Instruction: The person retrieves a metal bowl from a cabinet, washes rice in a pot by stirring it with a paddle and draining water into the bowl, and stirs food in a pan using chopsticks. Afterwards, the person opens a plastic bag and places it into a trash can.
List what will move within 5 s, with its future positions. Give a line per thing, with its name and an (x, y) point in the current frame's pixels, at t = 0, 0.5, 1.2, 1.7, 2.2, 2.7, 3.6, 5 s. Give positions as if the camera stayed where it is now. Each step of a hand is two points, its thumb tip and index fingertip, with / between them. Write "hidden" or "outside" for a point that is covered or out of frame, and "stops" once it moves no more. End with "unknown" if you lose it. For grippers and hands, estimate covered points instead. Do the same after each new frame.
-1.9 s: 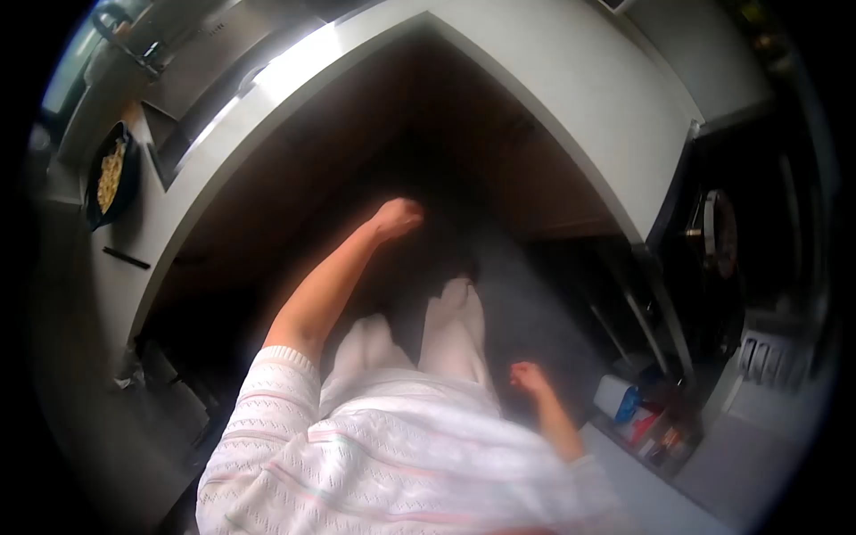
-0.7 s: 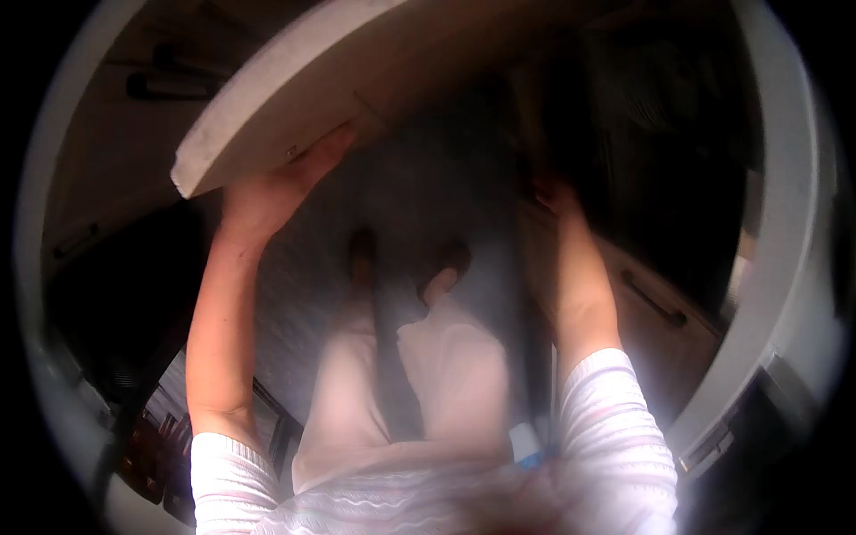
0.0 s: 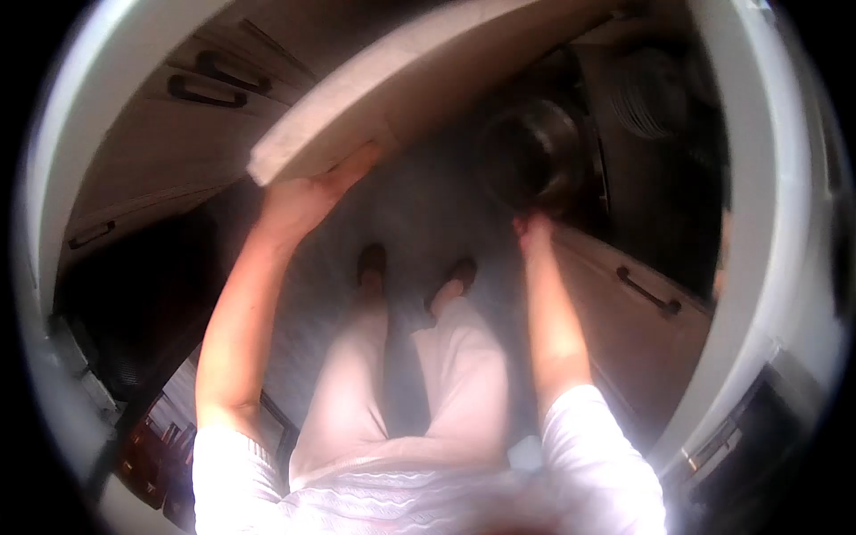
wooden cabinet door: (395, 87) (622, 180) hidden hidden hidden hidden hidden hidden
stainless steel bowl: (532, 155) (426, 337) (450, 292) hidden outside outside outside outside
left hand: (370, 154)/(353, 126) (556, 327)/(568, 279) unknown
right hand: (531, 201)/(530, 202) (472, 394)/(471, 399) (634, 514)/(611, 514) unknown

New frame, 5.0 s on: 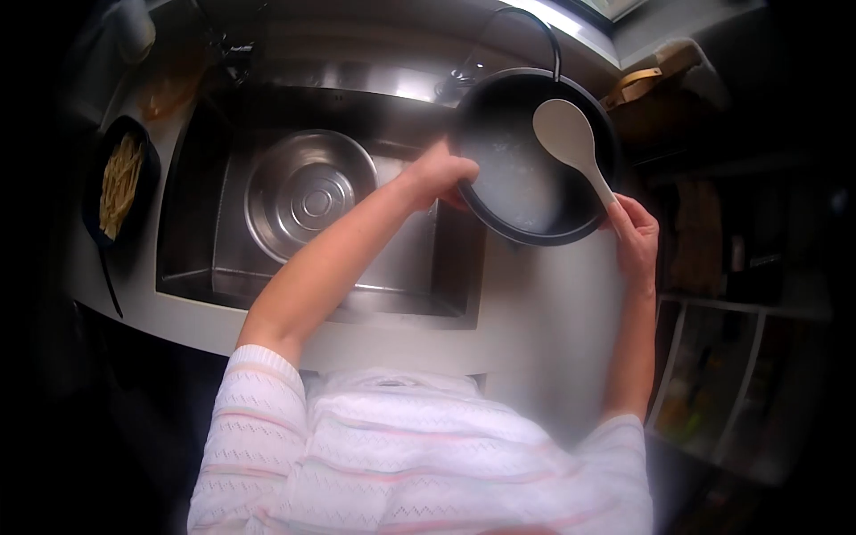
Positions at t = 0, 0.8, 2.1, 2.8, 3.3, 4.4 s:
white rice paddle: (575, 147) (458, 145) (358, 144) (338, 156) (323, 166) (310, 166)
dark rice cooker pot: (535, 158) (447, 217) (402, 231) (413, 238) (394, 251) (398, 253)
left hand: (473, 174)/(480, 165) (370, 274)/(390, 262) (334, 299)/(358, 285) (329, 312)/(352, 296) (334, 316)/(353, 300) (340, 321)/(363, 302)
right hand: (611, 203)/(604, 192) (521, 210)/(512, 196) (395, 205)/(397, 187) unknown

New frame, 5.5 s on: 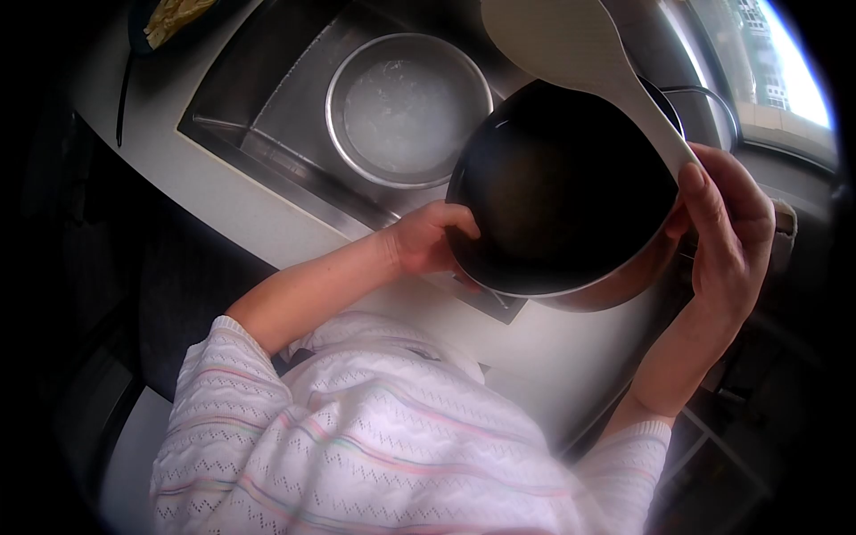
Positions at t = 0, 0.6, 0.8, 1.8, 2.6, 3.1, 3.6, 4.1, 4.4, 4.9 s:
white rice paddle: (582, 56) (568, 53) (566, 52) (548, 48) (580, 61) (663, 258) (680, 247) (664, 223) (650, 209) (660, 203)
dark rice cooker pot: (564, 191) (561, 191) (559, 191) (555, 187) (548, 180) (624, 245) (656, 231) (651, 224) (660, 227) (672, 234)
small chrome faucet lever: hidden hidden hidden hidden hidden (626, 120) (626, 120) (624, 118) (641, 135) (641, 135)
right hand: (691, 177)/(680, 143) (679, 167)/(669, 136) (676, 167)/(667, 135) (661, 154)/(653, 124) (669, 183)/(657, 158) (654, 320)/(650, 308) (673, 293)/(667, 286) (672, 255)/(668, 251) (654, 248)/(647, 233) (664, 236)/(659, 221)

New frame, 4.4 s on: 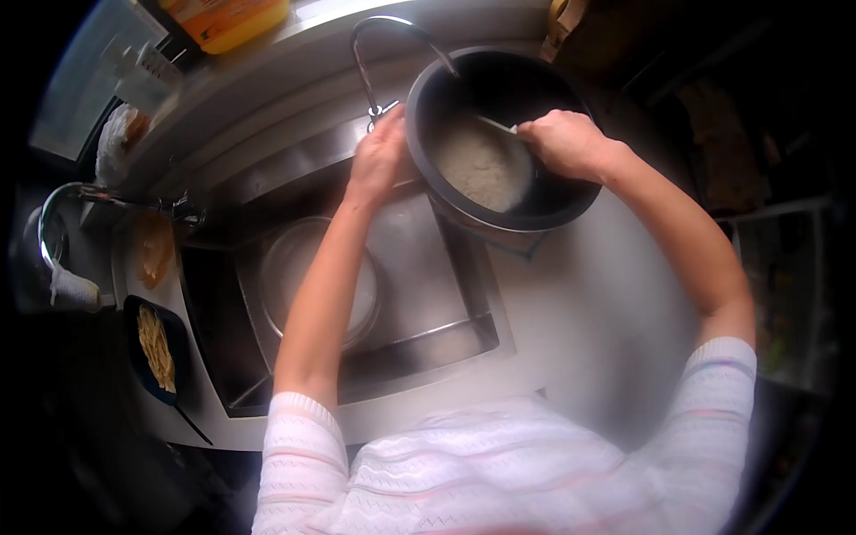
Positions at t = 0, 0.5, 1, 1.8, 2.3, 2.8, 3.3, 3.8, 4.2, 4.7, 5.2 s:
white rice paddle: (498, 126) (492, 111) (494, 165) (503, 96) (458, 130) (464, 147) (488, 106) (493, 125) (502, 106) (489, 180) (478, 171)
left hand: (407, 124)/(407, 108) (423, 127)/(426, 111) stops
right hand: (550, 147)/(530, 142) (539, 125)/(519, 121) (546, 155)/(527, 151) (540, 115)/(528, 109) (519, 149)/(498, 145) (525, 149)/(502, 143) (532, 129)/(510, 122) (539, 134)/(519, 129) (550, 107)/(535, 106) (537, 169)/(521, 168) (534, 168)/(513, 165)

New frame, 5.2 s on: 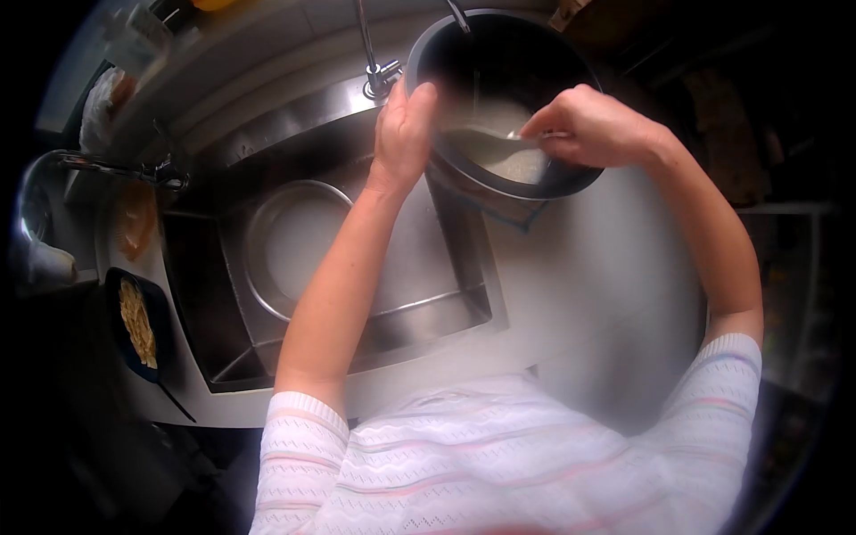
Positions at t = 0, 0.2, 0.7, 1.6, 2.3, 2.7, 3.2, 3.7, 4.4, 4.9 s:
white rice paddle: (487, 142) (509, 114) (491, 148) (512, 73) (527, 78) (492, 154) (494, 140) (487, 95) (518, 90) (509, 82)
right hand: (548, 145)/(525, 138) (554, 119)/(536, 111) (546, 150)/(525, 144) (557, 92)/(542, 82) (575, 95)/(561, 90) (546, 142)/(531, 138) (553, 140)/(535, 138) (537, 107)/(519, 97) (571, 104)/(551, 101) (560, 96)/(539, 90)

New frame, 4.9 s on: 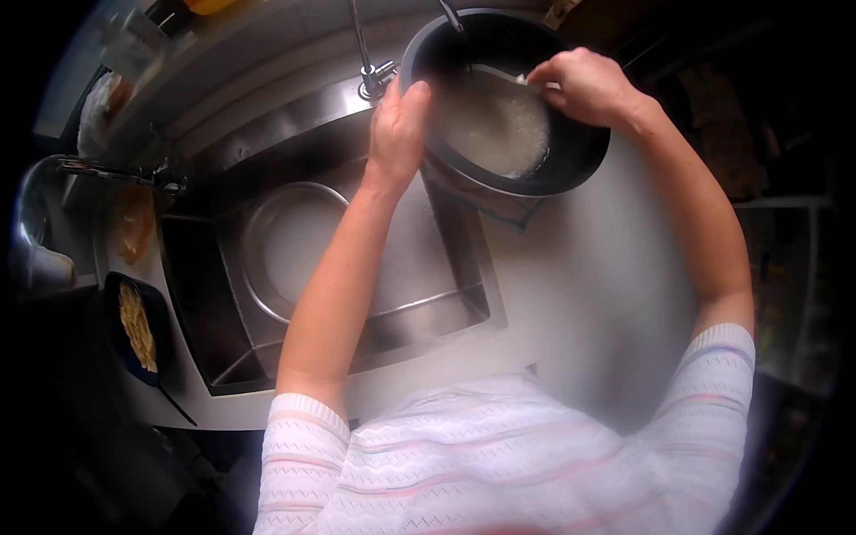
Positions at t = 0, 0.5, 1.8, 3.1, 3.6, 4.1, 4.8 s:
white rice paddle: (503, 80) (488, 141) (486, 149) (501, 115) (504, 108) (475, 118) (491, 133)
right hand: (554, 93)/(533, 87) (549, 129)/(529, 125) (541, 136)/(522, 132) (547, 121)/(526, 116) (551, 108)/(535, 104) (522, 124)/(500, 117) (535, 132)/(515, 126)

